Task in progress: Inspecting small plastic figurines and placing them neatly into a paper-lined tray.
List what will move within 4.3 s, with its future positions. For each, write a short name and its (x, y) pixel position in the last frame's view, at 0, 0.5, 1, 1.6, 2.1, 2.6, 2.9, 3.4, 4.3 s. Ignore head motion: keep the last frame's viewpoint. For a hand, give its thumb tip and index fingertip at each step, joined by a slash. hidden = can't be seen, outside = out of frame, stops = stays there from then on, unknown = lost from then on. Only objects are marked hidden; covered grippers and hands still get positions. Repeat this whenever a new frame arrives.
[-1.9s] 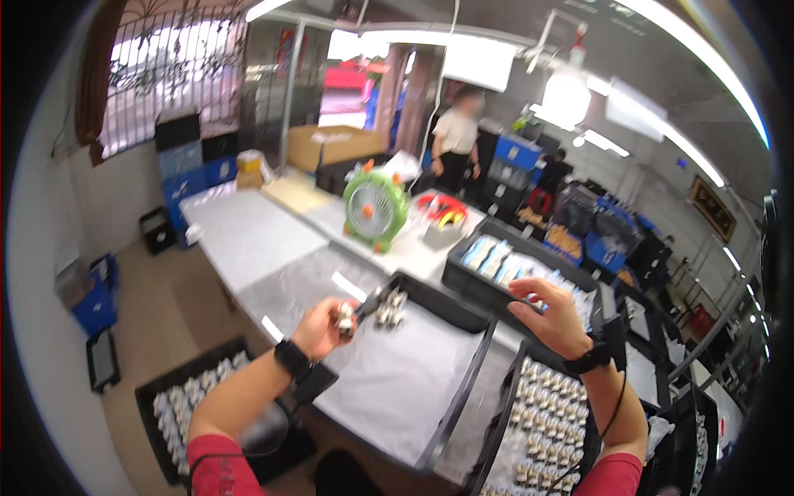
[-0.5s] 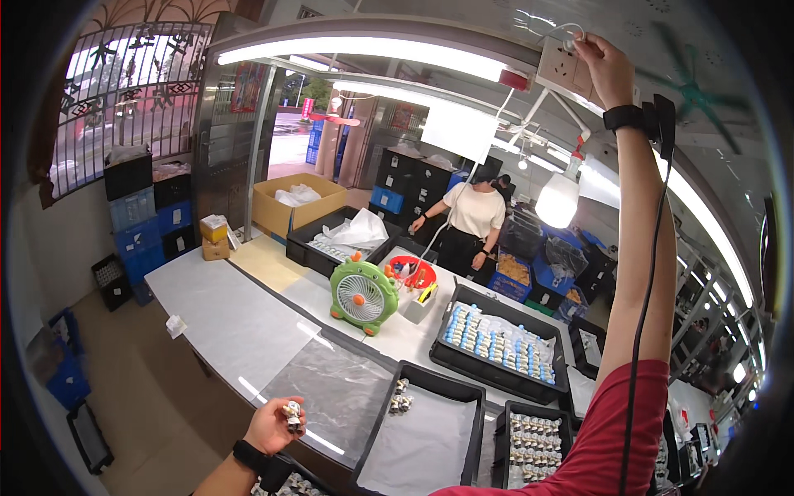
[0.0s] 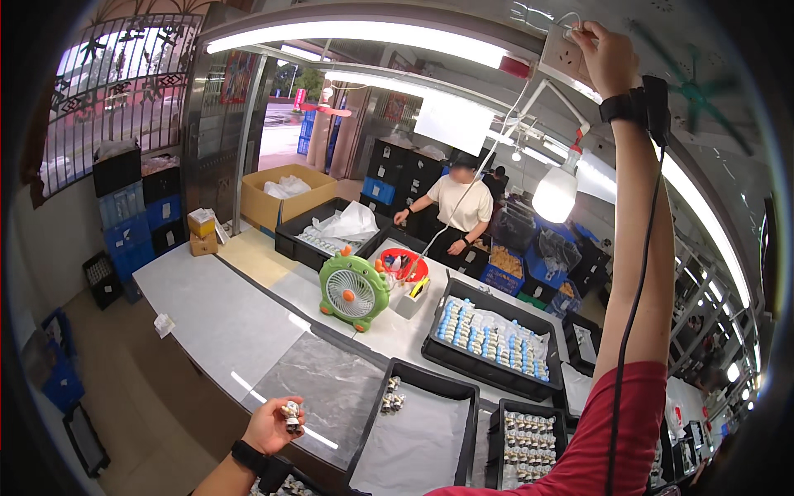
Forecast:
small white-haired plastic figurine: (292, 417) (290, 423) (328, 425) (283, 485) outside outside outside outside outside
left hand: (283, 401)/(299, 401) (282, 409)/(297, 409) (322, 408)/(338, 409) (273, 472)/(285, 470) (265, 495)/(275, 492) (268, 490)/(279, 488) (275, 486)/(286, 485) outside/(288, 494) outside/(293, 495)
right hand: (573, 30)/(578, 27) (565, 31)/(572, 29) (594, 88)/(599, 64) (383, 261)/(381, 257) (381, 265)/(381, 264) (376, 264)/(376, 257) (374, 273)/(377, 261) (379, 264)/(380, 263) (379, 264)/(380, 267)

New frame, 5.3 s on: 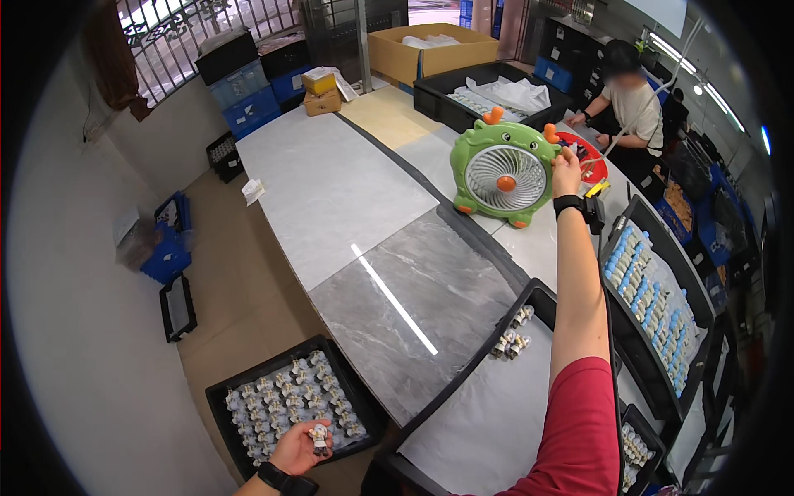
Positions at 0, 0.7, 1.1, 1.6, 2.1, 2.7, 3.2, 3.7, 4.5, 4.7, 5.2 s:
small white-haired plastic figurine: (319, 439) outside outside outside outside outside outside outside outside outside outside
left hand: (311, 424)/(326, 424) outside/(450, 492) outside outside outside outside/(598, 486) outside/(599, 490) outside/(597, 492) outside outside outside
right hand: (557, 154)/(561, 147) (637, 372)/(634, 361) outside outside outside outside outside/(606, 494) outside outside outside outside

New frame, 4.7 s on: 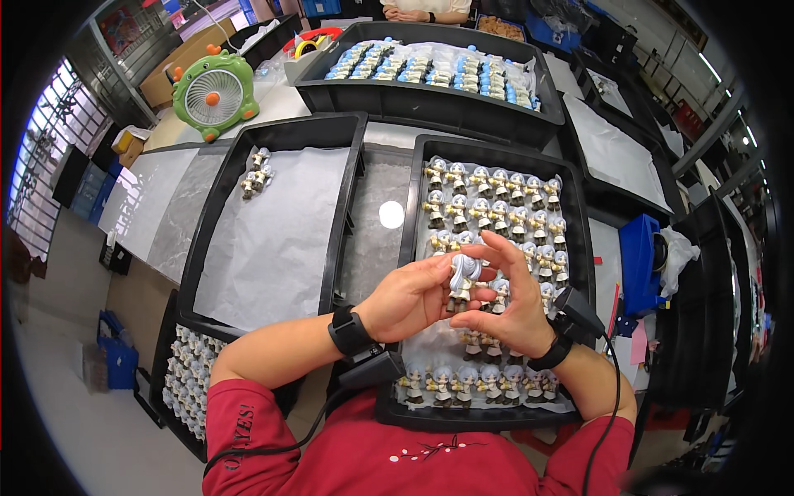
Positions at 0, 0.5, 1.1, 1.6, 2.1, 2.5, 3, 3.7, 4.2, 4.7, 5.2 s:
small white-haired plastic figurine: (463, 281) (467, 278) (270, 164) (254, 171) stops
left hand: (450, 252)/(484, 256) (469, 259)/(494, 242) (278, 165)/(271, 157) (274, 170)/(272, 160) (272, 180)/(269, 168) (283, 179)/(285, 166) (322, 107)/(326, 98) (438, 175)/(440, 160) (270, 372)/(251, 318) (295, 488)/(312, 465) outside
right hand: (455, 324)/(485, 235) (469, 322)/(502, 228) (508, 262)/(527, 208) (506, 262)/(520, 217) (503, 262)/(511, 222) (505, 257)/(509, 219) (449, 334)/(437, 319) outside outside outside outside

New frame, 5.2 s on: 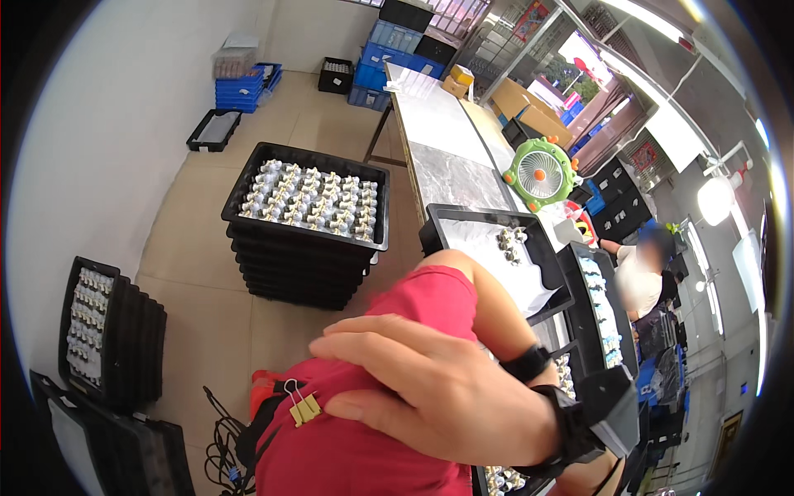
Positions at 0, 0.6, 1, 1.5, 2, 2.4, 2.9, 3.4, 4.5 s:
left hand: (532, 408)/(521, 435) (432, 394)/(434, 449) (339, 358)/(325, 399) (298, 356)/(267, 364) (252, 391)/(242, 395) (270, 370)/(275, 374) (332, 343)/(326, 332) (393, 325)/(376, 299) (606, 324)/(607, 329)
right hand: (343, 423)/(329, 349) (286, 427)/(250, 395) (250, 412)/(225, 390) (227, 464)/(200, 396) (225, 422)/(235, 387) (229, 398)/(239, 366) (222, 392)/(241, 363) (232, 369)/(255, 347) (612, 351)/(611, 332)

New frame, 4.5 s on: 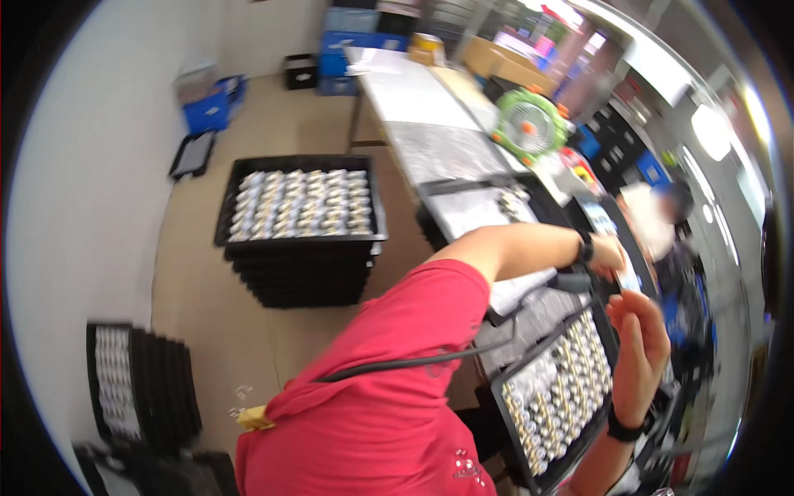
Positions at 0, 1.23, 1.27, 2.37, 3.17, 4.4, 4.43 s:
small white-haired plastic figurine: hidden (583, 346) (583, 346) (570, 350) (578, 350) (508, 222) (507, 224)
left hand: (620, 271)/(622, 275) (576, 330)/(576, 333) (577, 332)/(579, 335) (567, 359)/(570, 339) (577, 337)/(578, 349) (509, 223)/(508, 213) (506, 223)/(506, 212)
right hand: (630, 314)/(626, 292) (564, 365)/(594, 337) (564, 366)/(594, 337) (553, 369)/(583, 343) (555, 368)/(599, 341) (576, 364)/(596, 348) (576, 365)/(596, 349)

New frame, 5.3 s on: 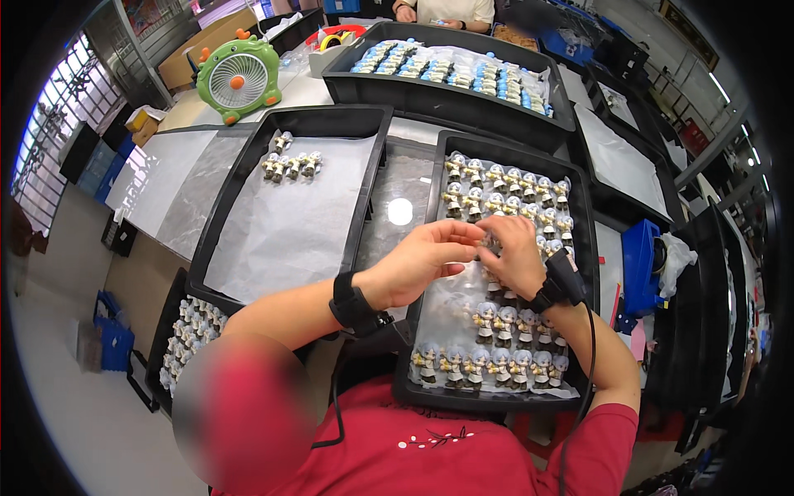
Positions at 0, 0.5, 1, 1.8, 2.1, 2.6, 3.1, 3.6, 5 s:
small white-haired plastic figurine: (491, 244) (474, 264) (475, 211) (527, 218) (500, 254) (481, 264) (477, 265) (471, 271) (471, 272)
left hand: (472, 249)/(481, 237) (470, 258)/(469, 222) (543, 317)/(545, 292) (523, 308)/(521, 274) (477, 252)/(494, 243) (470, 274)/(478, 259) (465, 252)/(474, 253) (471, 259)/(471, 246) (454, 244)/(487, 252)
right hand: (485, 251)/(482, 222) (477, 272)/(479, 241) (482, 224)/(483, 205) (530, 222)/(532, 196) (508, 265)/(513, 224) (472, 301)/(487, 232) (473, 307)/(480, 237) (472, 302)/(479, 240) (468, 310)/(480, 271)

